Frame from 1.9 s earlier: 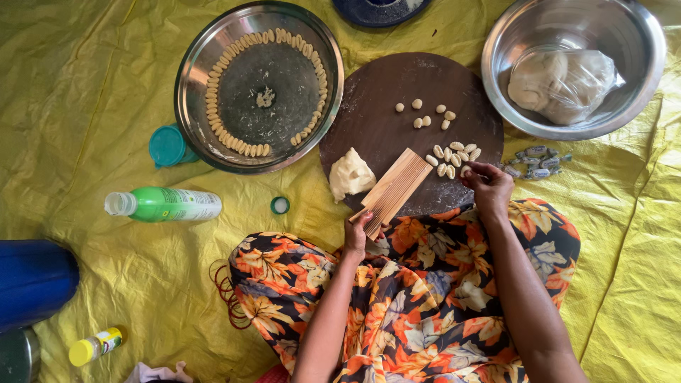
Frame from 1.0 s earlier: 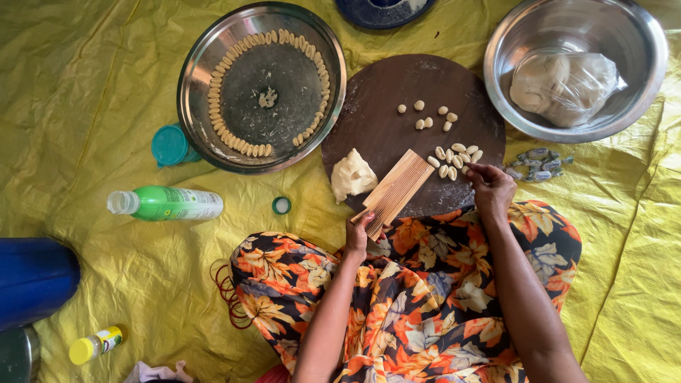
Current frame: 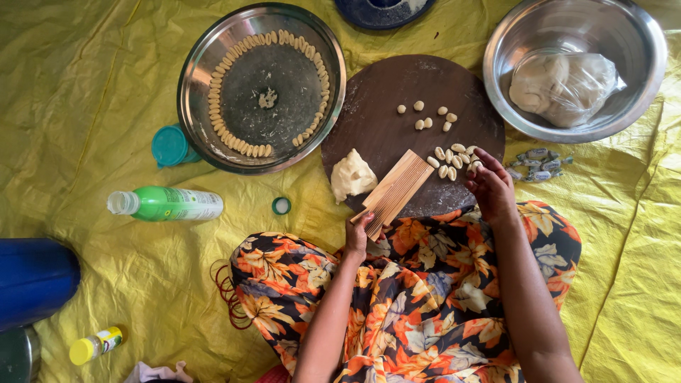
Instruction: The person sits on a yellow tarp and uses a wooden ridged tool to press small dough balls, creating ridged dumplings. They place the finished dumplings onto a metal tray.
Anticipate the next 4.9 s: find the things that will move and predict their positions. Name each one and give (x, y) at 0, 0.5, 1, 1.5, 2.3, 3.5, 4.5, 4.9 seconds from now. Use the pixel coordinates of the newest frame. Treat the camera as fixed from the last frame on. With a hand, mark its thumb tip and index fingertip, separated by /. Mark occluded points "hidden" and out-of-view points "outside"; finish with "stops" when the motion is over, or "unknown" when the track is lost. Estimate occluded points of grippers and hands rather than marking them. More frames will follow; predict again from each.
small dough ball: (476, 166) (478, 169) (475, 169) (473, 169) (475, 166) (470, 172) (408, 183) (383, 190)
left hand: (370, 213)/(381, 217) (371, 213)/(380, 215) (370, 213)/(380, 215) (371, 213)/(381, 215) (371, 212)/(382, 215) (371, 212)/(382, 214) (370, 205)/(374, 202) (369, 206)/(375, 204)
right hand: (481, 169)/(478, 154) (477, 168)/(473, 160) (481, 163)/(472, 159) (474, 170)/(474, 156) (476, 167)/(474, 158) (477, 165)/(468, 163) (409, 186)/(414, 171) (382, 198)/(384, 192)

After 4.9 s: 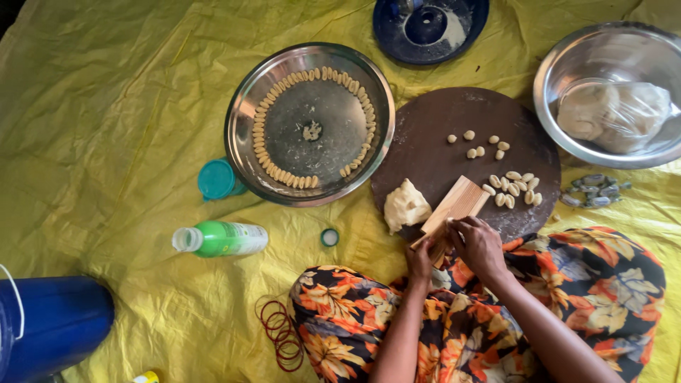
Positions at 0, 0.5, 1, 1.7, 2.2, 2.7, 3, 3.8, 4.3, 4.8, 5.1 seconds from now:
small dough ball: (451, 221) (450, 222) (452, 218) (456, 215) (460, 212) (458, 205) (473, 209) hidden hidden hidden hidden
small dough ball: (499, 154) (499, 154) (499, 154) (499, 154) (499, 154) (499, 154) (499, 154) (499, 154) (499, 156) (540, 180) (538, 183)
right hand: (452, 230)/(452, 224) (444, 228)/(465, 237) (447, 219)/(468, 239) (454, 211)/(474, 231) (459, 204)/(474, 219) (472, 187)/(473, 199) (453, 210)/(476, 204) (492, 178)/(512, 178) (498, 157)/(501, 151) (543, 184)/(535, 175) (539, 184)/(533, 180)

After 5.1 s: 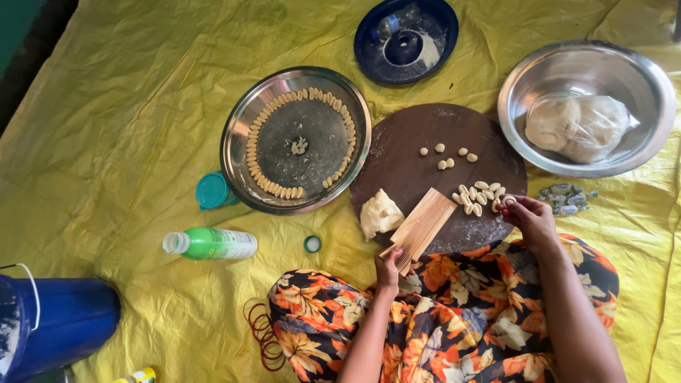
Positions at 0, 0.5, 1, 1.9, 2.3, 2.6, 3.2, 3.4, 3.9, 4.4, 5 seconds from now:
small dough ball: (510, 200) (505, 194) (513, 199) (517, 197) (521, 195) (524, 196) (513, 191) (512, 192) (516, 192) (512, 192) (524, 190)
right hand: (511, 201)/(506, 198) (524, 191)/(505, 194) (511, 200)/(507, 195) (516, 197)/(513, 188) (519, 199)/(517, 185) (521, 193)/(518, 184) (516, 194)/(515, 184) (516, 195)/(516, 187) (515, 193)/(515, 185) (516, 193)/(516, 186) (527, 193)/(526, 188)

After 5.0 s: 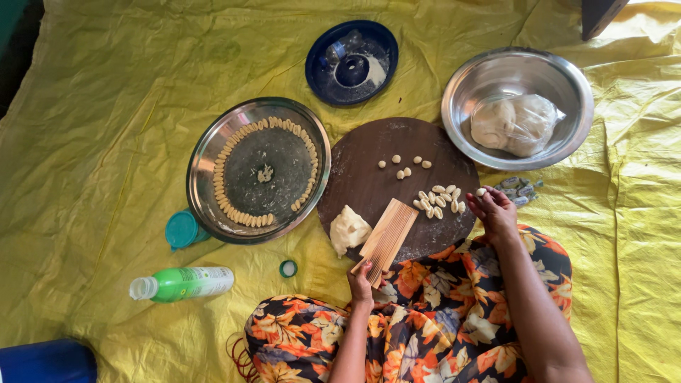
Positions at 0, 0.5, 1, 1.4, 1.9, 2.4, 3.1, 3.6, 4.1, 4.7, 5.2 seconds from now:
ridged wooden board: (386, 238) (387, 238) (387, 238) (388, 239) (388, 240) (388, 240) (387, 238) (389, 238) (396, 240) stops
small dough ball: (481, 191) (480, 193) (477, 195) (480, 193) (489, 190) (487, 190) (480, 194) (458, 208) (433, 225) (404, 244) (403, 244)
left hand: (368, 261)/(379, 263) (368, 262)/(379, 262) (369, 261)/(379, 261) (370, 261)/(381, 262) (371, 263)/(381, 264) (369, 263)/(381, 264) (369, 262)/(380, 263) (371, 261)/(381, 263) (374, 261)/(380, 259) (381, 263)/(386, 263) (382, 265)/(384, 266)
right hand: (485, 194)/(484, 190) (483, 193)/(484, 187) (482, 193)/(482, 186) (485, 192)/(485, 190) (498, 185)/(487, 186) (494, 185)/(478, 187) (479, 194)/(476, 192) (457, 211)/(453, 208) (391, 247)/(393, 242) (397, 250)/(410, 244) (394, 248)/(419, 256)

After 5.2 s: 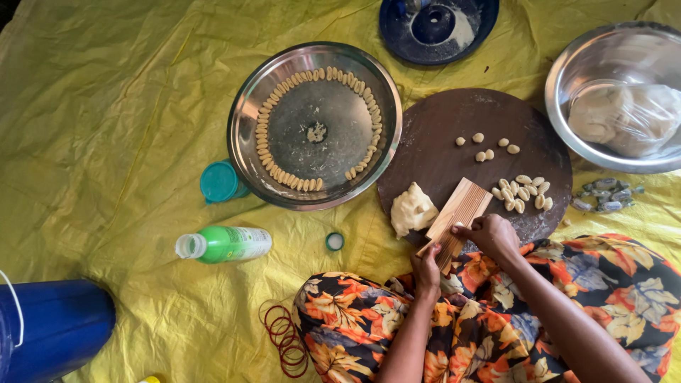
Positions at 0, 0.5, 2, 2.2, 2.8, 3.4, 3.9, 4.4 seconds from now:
small dough ball: (459, 227) (460, 225) (466, 208) (464, 208) (472, 206) (495, 189) stops
small dough ball: (490, 154) (490, 154) (490, 154) (490, 154) (490, 154) (490, 154) (495, 153) (530, 166)
right hand: (453, 231)/(480, 243) (456, 223)/(480, 238) (468, 203)/(478, 208) (468, 190)/(477, 200) (481, 195)/(509, 193) (497, 177)/(517, 173) (496, 152)/(488, 133) (582, 187)/(583, 170)

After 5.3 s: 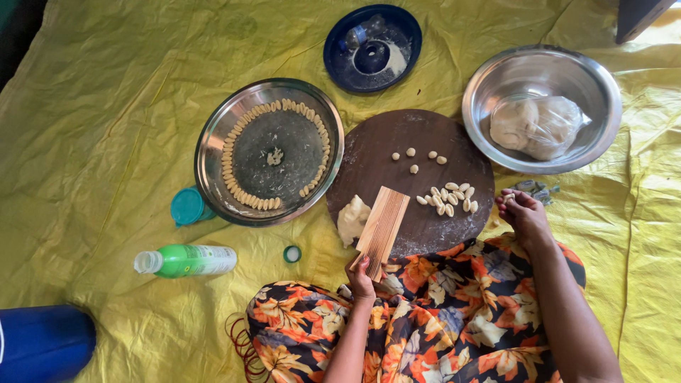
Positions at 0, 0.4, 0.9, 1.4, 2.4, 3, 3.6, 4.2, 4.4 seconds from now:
small dough ball: (509, 198) (503, 200) (499, 201) (472, 201) (468, 200) (468, 198) (466, 202) (474, 196) (472, 199)
right hand: (507, 195)/(503, 190) (501, 196)/(498, 184) (499, 202)/(490, 194) (473, 199)/(469, 187) (472, 202)/(468, 193) (479, 198)/(472, 194) (473, 205)/(473, 198) (481, 202)/(482, 186) (474, 198)/(468, 187)

